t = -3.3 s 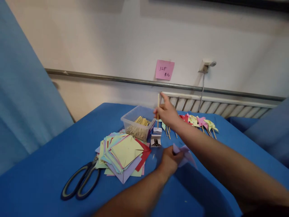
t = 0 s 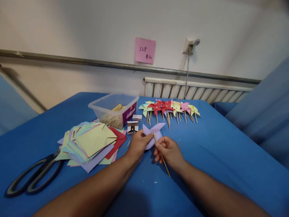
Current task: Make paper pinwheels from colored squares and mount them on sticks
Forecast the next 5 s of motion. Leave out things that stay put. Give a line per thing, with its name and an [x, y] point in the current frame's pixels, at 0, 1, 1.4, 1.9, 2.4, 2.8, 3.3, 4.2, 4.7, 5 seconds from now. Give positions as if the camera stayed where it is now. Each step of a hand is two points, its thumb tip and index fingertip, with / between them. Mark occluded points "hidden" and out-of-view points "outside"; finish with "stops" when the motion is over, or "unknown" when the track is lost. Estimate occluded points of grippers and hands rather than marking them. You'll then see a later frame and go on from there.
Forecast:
wooden stick: [162, 156] [164, 146] [167, 155] [168, 153] [168, 153] [167, 154] stops
right hand: [154, 141]/[158, 145] [160, 140]/[157, 135] [159, 140]/[155, 136] [159, 137]/[158, 137] [160, 137]/[158, 137] [159, 138]/[157, 137] [159, 138]/[157, 137] [158, 139]/[158, 140] [158, 140]/[160, 143] [158, 139]/[162, 141]

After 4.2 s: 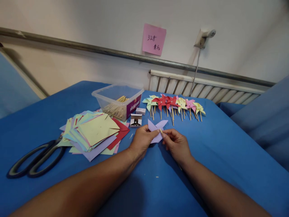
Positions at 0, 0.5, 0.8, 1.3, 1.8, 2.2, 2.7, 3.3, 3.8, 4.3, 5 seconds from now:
purple paper pinwheel: [157, 130] [158, 130] [159, 130] [159, 130] [159, 129] [159, 129] [162, 131] stops
wooden stick: [170, 149] [170, 149] [169, 150] [169, 151] [168, 151] [170, 146] [173, 152] [174, 153] [173, 155] [169, 156] [164, 157]
right hand: [162, 134]/[161, 134] [162, 134]/[163, 137] [162, 134]/[165, 136] [161, 134]/[165, 137] [161, 134]/[164, 137] [167, 130]/[171, 130] [164, 133]/[165, 135] [164, 133]/[164, 135] stops

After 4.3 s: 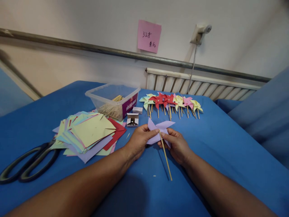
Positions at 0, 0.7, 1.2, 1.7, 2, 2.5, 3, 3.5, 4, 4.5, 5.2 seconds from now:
purple paper pinwheel: [159, 131] [159, 131] [160, 131] [159, 130] [158, 130] [154, 126] [151, 126] [150, 124] [156, 129] stops
wooden stick: [166, 156] [160, 156] [160, 157] [161, 156] [161, 154] [162, 147] [160, 138] [159, 137] [166, 146] [169, 148] [167, 149]
left hand: [160, 130]/[159, 129] [160, 130]/[159, 129] [161, 131]/[159, 129] [161, 132]/[159, 128] [160, 131]/[158, 128] [156, 127]/[152, 124] [154, 127]/[151, 125] [152, 126]/[149, 123] [158, 131]/[155, 129] [157, 130]/[153, 131] [157, 130]/[153, 132]
right hand: [161, 133]/[159, 133] [160, 133]/[159, 134] [160, 132]/[159, 134] [161, 131]/[160, 134] [159, 134]/[159, 134] [157, 135]/[165, 128] [158, 139]/[161, 130] [159, 141]/[161, 130] [160, 137]/[160, 138] [161, 131]/[162, 136] [158, 134]/[161, 137]

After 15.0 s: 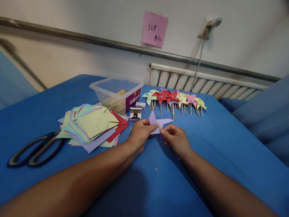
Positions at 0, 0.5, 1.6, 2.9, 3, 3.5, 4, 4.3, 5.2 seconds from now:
left hand: [160, 125]/[151, 128] [159, 124]/[154, 128] [159, 124]/[153, 128] [160, 125]/[152, 129] [159, 125]/[152, 129] [159, 125]/[152, 128] [162, 127]/[153, 130] [163, 128]/[158, 127] [161, 127]/[155, 127]

